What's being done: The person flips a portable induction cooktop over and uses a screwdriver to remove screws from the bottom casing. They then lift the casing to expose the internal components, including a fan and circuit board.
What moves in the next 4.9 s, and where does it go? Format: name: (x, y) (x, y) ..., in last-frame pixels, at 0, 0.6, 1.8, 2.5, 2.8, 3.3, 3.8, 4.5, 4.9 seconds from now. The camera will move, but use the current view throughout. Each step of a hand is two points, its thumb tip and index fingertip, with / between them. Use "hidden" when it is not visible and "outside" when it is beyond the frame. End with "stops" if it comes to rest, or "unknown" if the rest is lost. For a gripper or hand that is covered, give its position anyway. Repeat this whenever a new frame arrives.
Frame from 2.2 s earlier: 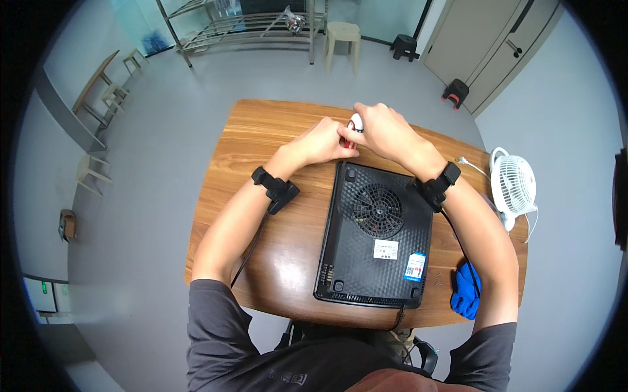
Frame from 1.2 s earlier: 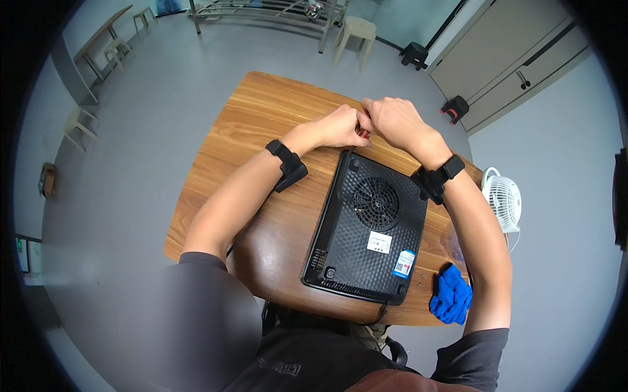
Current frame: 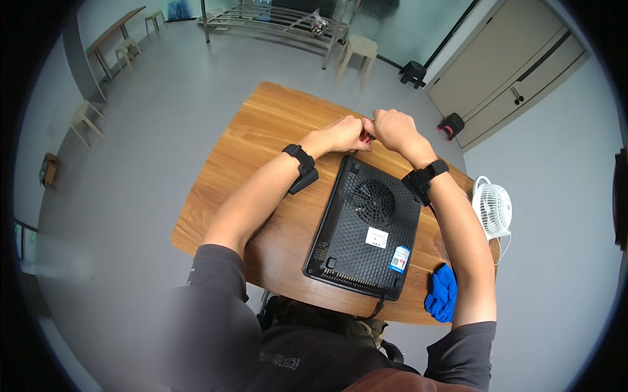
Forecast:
right hand: (365, 121)/(380, 128) (361, 126)/(378, 122) (372, 129)/(379, 124) (374, 134)/(373, 125) (369, 138)/(373, 128) (369, 134)/(372, 124) (369, 127)/(379, 125) (370, 140)/(370, 127) (371, 133)/(381, 126)

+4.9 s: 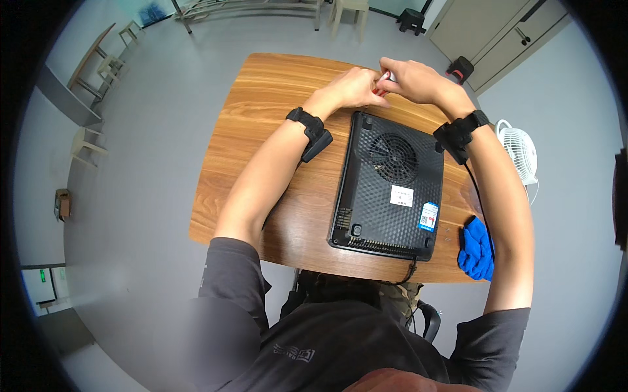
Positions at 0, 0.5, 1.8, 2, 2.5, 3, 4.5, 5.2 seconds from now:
red and white handled screwdriver: (384, 82) (382, 81) (373, 82) (376, 83) (379, 84) (378, 82) (453, 111) (545, 260)
left hand: (384, 105)/(377, 93) (385, 109)/(375, 91) (375, 102)/(369, 92) (380, 102)/(373, 90) (380, 100)/(371, 87) (377, 99)/(371, 88) (375, 114)/(376, 104) (455, 186)/(454, 179)
right hand: (375, 83)/(385, 75) (376, 78)/(383, 71) (370, 87)/(374, 71) (371, 79)/(384, 65) (378, 76)/(388, 68) (367, 74)/(387, 69) (421, 78)/(438, 81) (513, 200)/(514, 197)

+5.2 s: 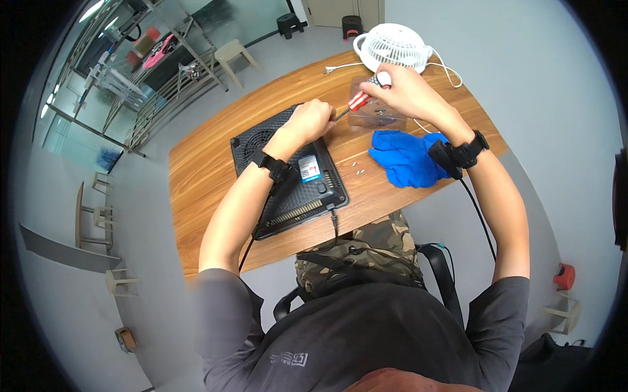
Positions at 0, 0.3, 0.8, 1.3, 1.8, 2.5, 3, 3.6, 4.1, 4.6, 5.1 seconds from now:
red and white handled screwdriver: (362, 97) (437, 118) (411, 118) (361, 132) (341, 167) (302, 173) stops
left hand: (333, 125)/(330, 121) (353, 137)/(352, 134) (354, 152)/(351, 151) (354, 152)/(351, 153) (336, 153)/(337, 148) (269, 155)/(266, 147) (251, 178)/(242, 188) stops
right hand: (361, 87)/(378, 82) (402, 105)/(414, 105) (385, 115)/(396, 108) (374, 131)/(384, 119) (374, 167)/(382, 153) (356, 153)/(371, 143) (323, 183)/(343, 173) (324, 189)/(334, 179) (319, 187)/(341, 182) stops

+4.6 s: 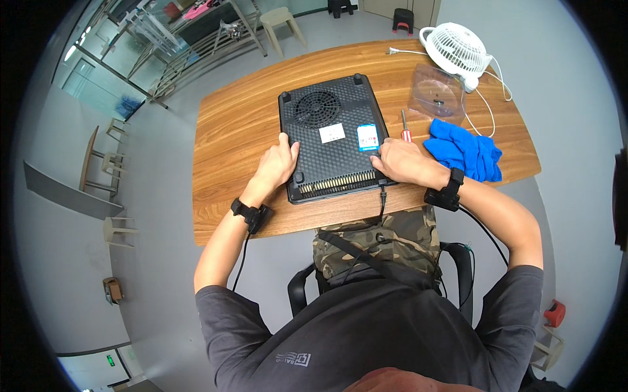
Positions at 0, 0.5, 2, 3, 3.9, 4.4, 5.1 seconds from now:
black cooktop bottom casing with coil and fan: (335, 137) (335, 138) (339, 138) (332, 134) (256, 117) (240, 144) (235, 156)
left hand: (298, 145)/(285, 144) (297, 144)/(283, 144) (297, 142)/(284, 144) (363, 83)/(328, 76) (261, 70)/(237, 95) (202, 114)/(197, 126) (190, 149)/(189, 157)
right hand: (372, 159)/(388, 161) (370, 158)/(387, 160) (370, 148)/(392, 131) (372, 97)/(370, 114) (314, 135)/(319, 147) (286, 149)/(297, 159) (285, 151)/(293, 157)

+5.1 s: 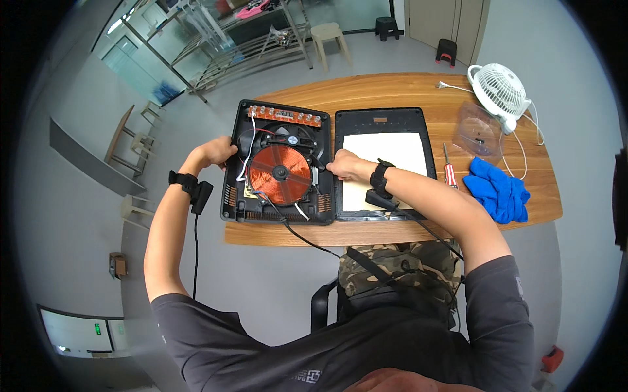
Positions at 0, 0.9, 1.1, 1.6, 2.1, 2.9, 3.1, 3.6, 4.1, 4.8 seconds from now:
red and white handled screwdriver: (449, 173) (449, 173) (449, 173) (449, 173) (449, 173) (449, 173) (449, 173) (449, 173) (449, 173) (474, 187)
black cooktop bottom casing with coil and fan: (279, 164) (342, 153) (369, 157) (379, 162) (381, 164) stops
black power cord: (297, 234) (297, 234) (297, 234) (297, 234) (297, 234) (376, 228) (371, 233) (351, 237) (346, 242) (353, 232)
left hand: (235, 148)/(233, 156) (286, 145)/(287, 152) (315, 148)/(317, 153) (329, 154)/(329, 162) (331, 153)/(327, 162) (375, 216)/(380, 208) (373, 225)/(374, 216) (366, 227)/(356, 220) (356, 233)/(349, 231) (359, 198)/(357, 198)
right hand: (330, 168)/(336, 175) (388, 137)/(393, 145) (413, 145)/(417, 153) (421, 152)/(425, 159) (424, 153)/(428, 160) (421, 157)/(433, 161) (419, 159)/(429, 161) (426, 156)/(439, 161) (443, 174)/(459, 178) (450, 165)/(464, 170)

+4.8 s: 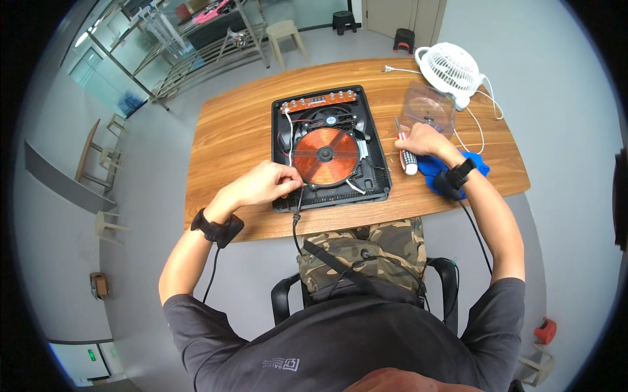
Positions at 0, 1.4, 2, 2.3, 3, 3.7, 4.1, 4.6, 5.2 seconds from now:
red and white handled screwdriver: (406, 154) (360, 81) (353, 93) (349, 92) (361, 97) (364, 93) (365, 93) (367, 94) (360, 94)
left hand: (299, 184)/(298, 185) (289, 147)/(289, 145) (289, 152)/(289, 150) (289, 152)/(289, 150) (282, 150)/(281, 149) (284, 150)/(283, 149) (284, 150)/(282, 150) (282, 148)/(280, 149) (298, 131)/(300, 127)
right hand: (397, 144)/(414, 148) (369, 84)/(381, 73) (363, 102)/(377, 90) (356, 105)/(365, 93) (349, 104)/(358, 92) (357, 101)/(366, 89) (357, 99)/(369, 89) (358, 98)/(370, 88) (346, 101)/(358, 90)

